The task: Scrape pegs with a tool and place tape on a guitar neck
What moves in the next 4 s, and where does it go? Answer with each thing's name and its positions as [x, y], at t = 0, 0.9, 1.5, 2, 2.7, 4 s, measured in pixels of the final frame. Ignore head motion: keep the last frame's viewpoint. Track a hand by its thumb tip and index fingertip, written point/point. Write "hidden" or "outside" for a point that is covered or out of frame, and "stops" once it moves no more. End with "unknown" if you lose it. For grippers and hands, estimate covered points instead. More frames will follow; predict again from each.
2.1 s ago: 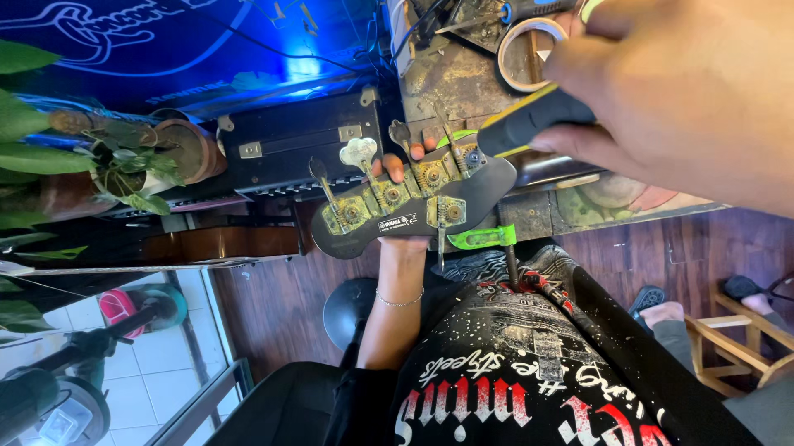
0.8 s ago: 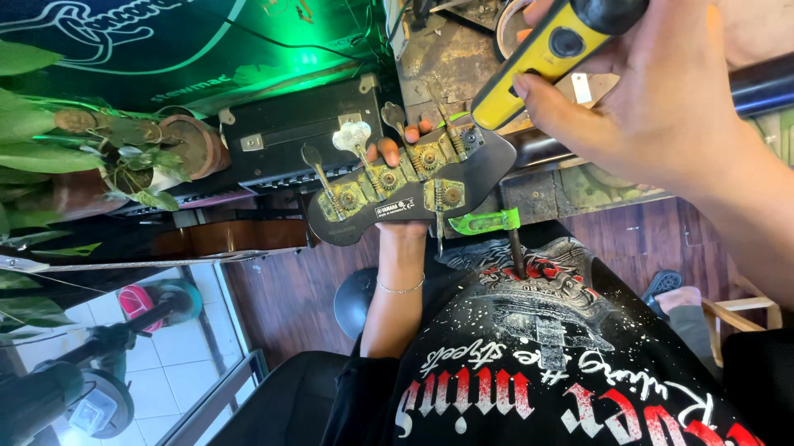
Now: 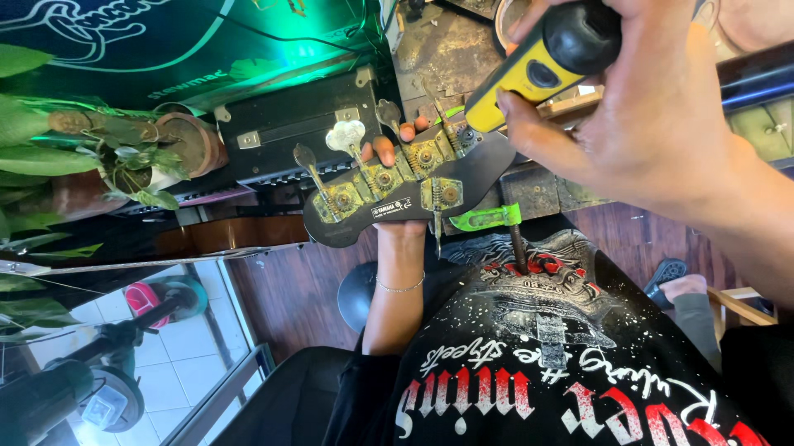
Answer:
yellow and black electric screwdriver: [543, 64] [536, 66] [542, 67] [591, 68] [558, 86] [549, 123]
right hand: [507, 98]/[543, 20] [502, 96]/[540, 26] [511, 96]/[558, 14] [554, 81]/[613, 24] [511, 109]/[634, 14] [520, 160]/[528, 87]

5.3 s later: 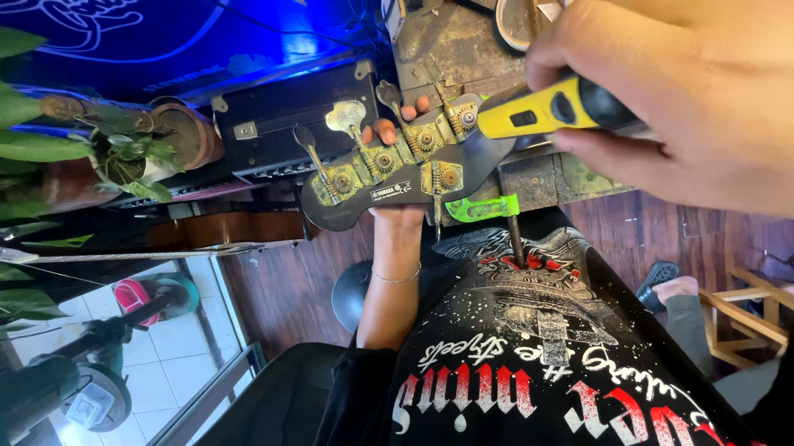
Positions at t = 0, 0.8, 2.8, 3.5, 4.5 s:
yellow and black electric screwdriver: [558, 108] [542, 88] hidden [579, 98] [578, 109]
left hand: [365, 131]/[386, 144] [367, 125]/[386, 139] [385, 138]/[404, 137] [395, 133]/[401, 134] [391, 140]/[407, 135]
right hand: [576, 124]/[549, 77] [549, 111]/[547, 74] unknown

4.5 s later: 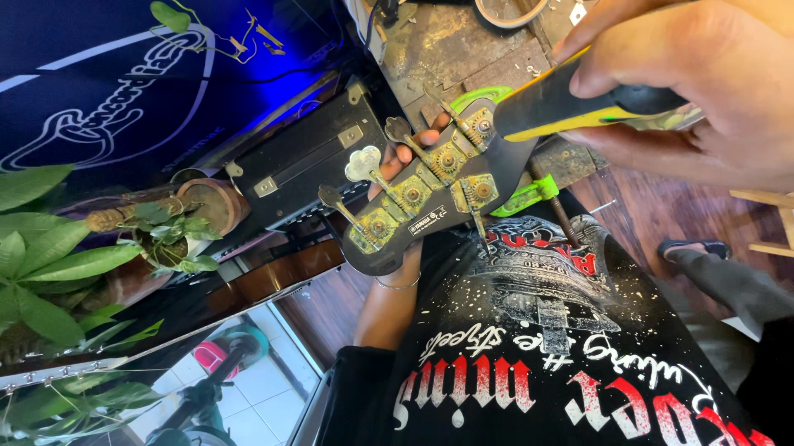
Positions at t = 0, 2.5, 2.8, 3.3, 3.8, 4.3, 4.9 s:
yellow and black electric screwdriver: [588, 94] [548, 84] [552, 80] [540, 79] [517, 95] stops
left hand: [401, 167]/[415, 157] [408, 144]/[425, 123] [414, 147]/[427, 120] [413, 145]/[428, 122] [395, 155]/[427, 125] [400, 151]/[425, 129] [391, 158]/[425, 125]
right hand: [579, 133]/[582, 83] [538, 120]/[562, 22] [542, 122]/[567, 20] [525, 115]/[550, 16] [521, 145]/[496, 88] [538, 113]/[505, 57] [542, 116]/[509, 66]

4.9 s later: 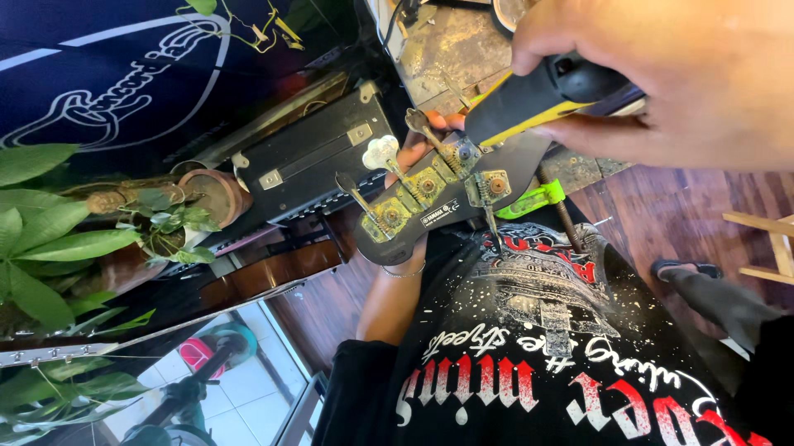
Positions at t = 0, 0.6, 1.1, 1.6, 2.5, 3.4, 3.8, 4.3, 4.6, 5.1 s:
yellow and black electric screwdriver: [543, 98] [542, 87] [541, 97] [546, 88] [595, 88] [591, 94] [593, 93] [595, 98] [578, 107] [556, 115]
left hand: [405, 156]/[440, 126] [399, 185]/[423, 157] [424, 149]/[440, 132] [397, 180]/[422, 156] [421, 144]/[440, 126] [421, 144]/[440, 124] [418, 148]/[435, 131] [421, 146]/[439, 125] stops
right hand: [561, 120]/[533, 70] [553, 122]/[537, 48] [545, 118]/[539, 48] [555, 120]/[544, 41] [579, 141]/[604, 37] [581, 142]/[605, 39] [580, 142]/[605, 40] [584, 145]/[602, 49] [562, 150]/[580, 85] [549, 128]/[589, 49]

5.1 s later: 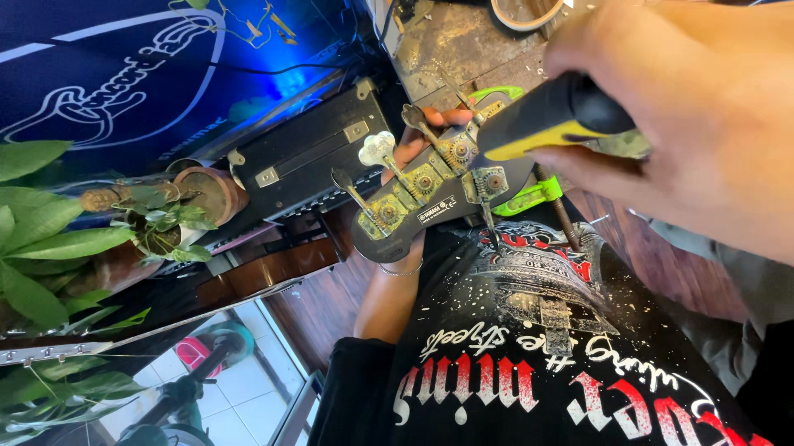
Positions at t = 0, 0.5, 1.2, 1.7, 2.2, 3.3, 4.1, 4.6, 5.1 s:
yellow and black electric screwdriver: [556, 116] [563, 115] [563, 127] [565, 126] [571, 124] [580, 100] [537, 82] [543, 83] [551, 83]
left hand: [416, 147]/[438, 125] [418, 148]/[439, 125] [422, 143]/[439, 120] [411, 146]/[440, 122] [422, 146]/[441, 122] [422, 139]/[441, 118] [398, 131]/[427, 114] stops
right hand: [549, 130]/[590, 50] [565, 139]/[555, 77] [574, 143]/[550, 113] [566, 141]/[552, 102] [576, 132]/[558, 97] [595, 142]/[548, 61] [546, 126]/[523, 49] [545, 126]/[531, 50] [552, 123]/[533, 45]

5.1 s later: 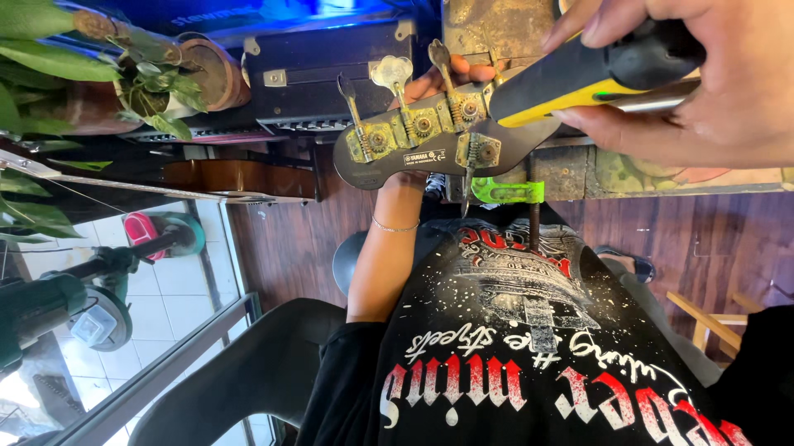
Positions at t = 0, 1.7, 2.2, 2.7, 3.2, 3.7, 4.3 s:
yellow and black electric screwdriver: [593, 73] hidden hidden [778, 207] [745, 178] [687, 165] [668, 165]
left hand: [427, 78]/[463, 70] [448, 81]/[471, 64] [470, 47]/[480, 37] [508, 2]/outside [527, 38]/[528, 26] [410, 97]/[407, 99] [276, 139]/[277, 123]

